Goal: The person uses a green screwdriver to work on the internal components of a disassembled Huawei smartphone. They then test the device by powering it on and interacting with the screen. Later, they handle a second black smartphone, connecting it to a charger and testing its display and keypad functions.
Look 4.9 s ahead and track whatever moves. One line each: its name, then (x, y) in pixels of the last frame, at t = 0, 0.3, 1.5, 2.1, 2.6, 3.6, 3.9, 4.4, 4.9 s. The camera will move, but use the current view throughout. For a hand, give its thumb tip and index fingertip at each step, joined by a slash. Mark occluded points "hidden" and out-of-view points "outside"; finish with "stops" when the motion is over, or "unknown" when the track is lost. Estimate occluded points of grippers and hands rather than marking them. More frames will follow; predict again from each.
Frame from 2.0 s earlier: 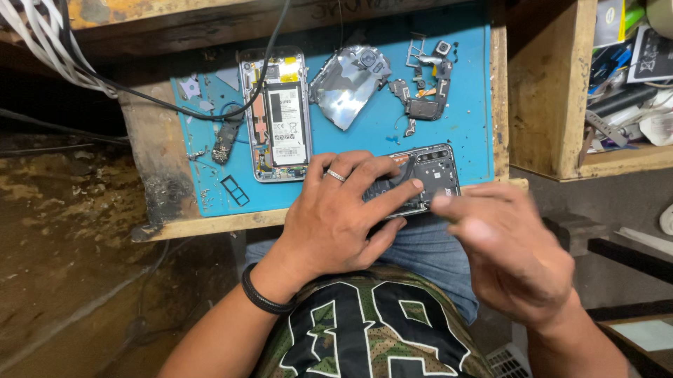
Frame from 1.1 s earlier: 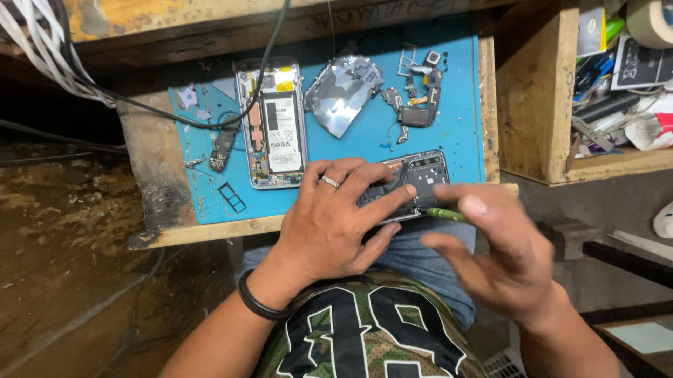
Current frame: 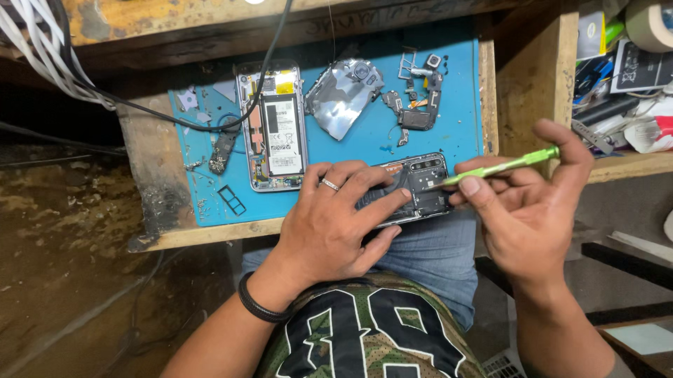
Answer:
green precision screwdriver: (496, 169) (489, 176) (454, 199) (450, 197) (481, 165) (519, 154) (516, 151) (507, 149) (516, 155)
left hand: (394, 231)/(404, 194) (395, 232)/(404, 195) (392, 232)/(403, 198) (389, 229)/(399, 193) (390, 229)/(399, 195) (390, 229)/(408, 188) (391, 230)/(409, 190) (395, 233)/(408, 172) (395, 232)/(408, 171)
right hand: (475, 172)/(538, 125) (465, 187)/(524, 138) (449, 214)/(469, 171) (426, 201)/(456, 174) (450, 176)/(517, 119) (492, 160)/(575, 119) (489, 154)/(566, 109) (482, 153)/(551, 108) (487, 160)/(555, 118)

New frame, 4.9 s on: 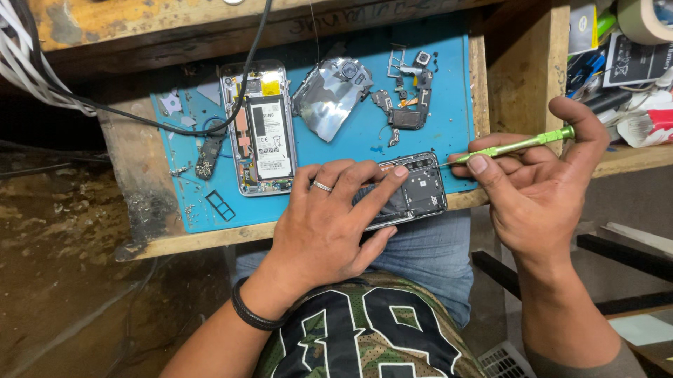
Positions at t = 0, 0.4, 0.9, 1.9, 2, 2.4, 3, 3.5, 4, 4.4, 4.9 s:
green precision screwdriver: (509, 148) (508, 148) (484, 165) (474, 112) (455, 97) (433, 85) (483, 142) (472, 145) (472, 146) (468, 148) (473, 141)
black Huawei smartphone without back cover: (377, 194) (377, 194) (378, 194) (376, 205) (376, 205) (376, 205) (362, 190) stops
left hand: (390, 232)/(400, 170) (389, 231)/(400, 169) (390, 231)/(403, 169) (397, 165)/(376, 117) (399, 166)/(378, 114) (398, 166)/(377, 115) (402, 186)/(399, 154) (403, 167)/(399, 157) (403, 168)/(397, 158) (403, 169)/(398, 157) (399, 223)/(383, 166)
right hand: (480, 155)/(547, 109) (477, 159)/(549, 113) (473, 163)/(497, 130) (441, 111)/(524, 62) (423, 93)/(499, 39) (405, 79)/(472, 19) (458, 148)/(536, 93) (446, 152)/(520, 100) (446, 152)/(521, 100) (442, 154)/(516, 98) (445, 143)/(525, 99)

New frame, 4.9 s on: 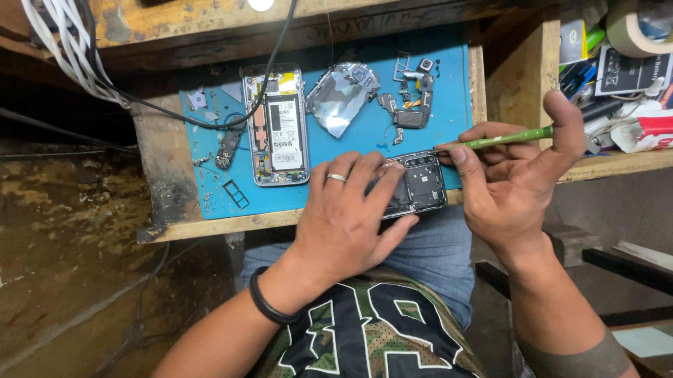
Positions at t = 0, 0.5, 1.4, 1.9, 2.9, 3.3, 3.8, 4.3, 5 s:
green precision screwdriver: (494, 142) (470, 143) (490, 141) (544, 109) (594, 123) stops
black Huawei smartphone without back cover: (379, 191) (383, 191) (388, 191) (384, 187) (429, 197) (422, 204) (423, 200) (419, 172) (436, 164)
left hand: (410, 224)/(399, 167) (396, 225)/(387, 173) (376, 226)/(379, 176) (388, 226)/(381, 168) (406, 232)/(421, 218) (370, 204)/(426, 206) (439, 256)/(395, 174) (447, 234)/(378, 147) (407, 234)/(398, 145)
right hand: (461, 150)/(543, 111) (454, 142)/(475, 107) (453, 141)/(492, 101) (516, 128)/(601, 77) (458, 180)/(456, 130) (443, 195)/(447, 125) (441, 214)/(437, 121) (461, 178)/(425, 147) (482, 160)/(439, 149)

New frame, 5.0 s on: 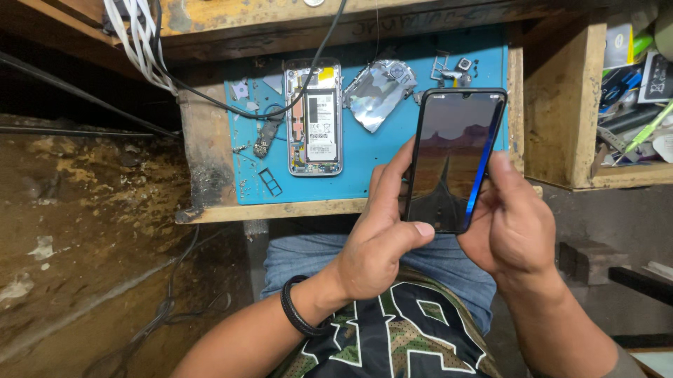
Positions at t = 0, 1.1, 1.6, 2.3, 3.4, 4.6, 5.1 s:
black Huawei smartphone without back cover: (453, 162) (435, 159) (435, 160) (433, 163) (436, 173) stops
left hand: (422, 232)/(416, 140) (404, 204)/(408, 129) (401, 208)/(405, 132) (404, 210)/(407, 133) (435, 234)/(390, 134) (425, 227)/(391, 139) (426, 229)/(389, 139)
right hand: (503, 159)/(458, 147) (438, 241)/(443, 150) (463, 196)/(438, 150) (440, 227)/(435, 152) (484, 174)/(443, 160) (480, 168)/(439, 155) (479, 169)/(438, 157)

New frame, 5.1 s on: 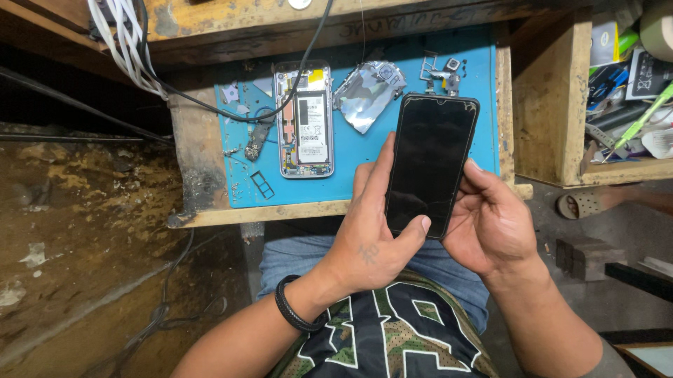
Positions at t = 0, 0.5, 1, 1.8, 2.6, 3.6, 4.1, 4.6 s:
black Huawei smartphone without back cover: (430, 167) (429, 168) (425, 191) (429, 207) (424, 213) (420, 216) (398, 187) (395, 188)
left hand: (422, 223)/(385, 134) (430, 226)/(384, 133) (390, 214)/(443, 176) (382, 213)/(447, 187) (389, 201)/(461, 204) (416, 261)/(401, 179) (387, 227)/(393, 155) (394, 228)/(416, 189)
right hand: (474, 164)/(433, 152) (475, 163)/(431, 155) (479, 193)/(487, 154) (454, 186)/(474, 161) (479, 167)/(473, 157) (448, 214)/(481, 185) (628, 129)/(618, 128) (623, 114)/(626, 109)

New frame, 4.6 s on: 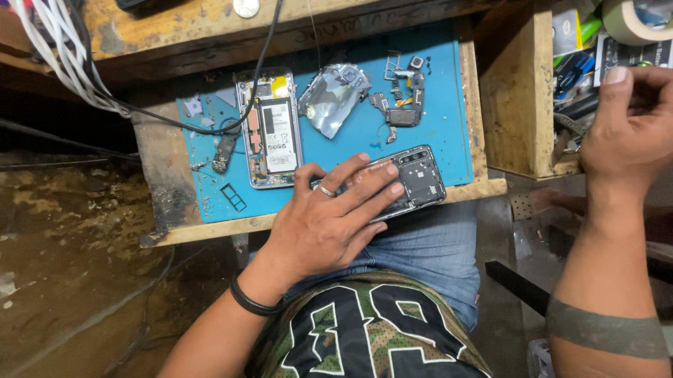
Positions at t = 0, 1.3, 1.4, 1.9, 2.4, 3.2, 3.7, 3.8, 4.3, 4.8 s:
black Huawei smartphone without back cover: (380, 188) (389, 195) (390, 196) (401, 207) (411, 148) (399, 186) (403, 167) (408, 168) (405, 190) (401, 184)
left hand: (381, 228)/(398, 187) (396, 231)/(387, 192) (396, 231)/(387, 186) (388, 240)/(394, 170) (417, 197)/(382, 99) (408, 222)/(390, 145) (413, 208)/(388, 127) (411, 208)/(391, 131) (410, 222)/(406, 169) (416, 218)/(405, 158)
right hand: (617, 95)/(621, 90) (603, 87)/(613, 86) (601, 88)/(610, 87) (596, 92)/(602, 95) (598, 87)/(609, 97) (596, 59)/(603, 59) (590, 65)/(599, 79) (603, 60)/(609, 73) (619, 62)/(624, 71) (621, 66)/(613, 82)

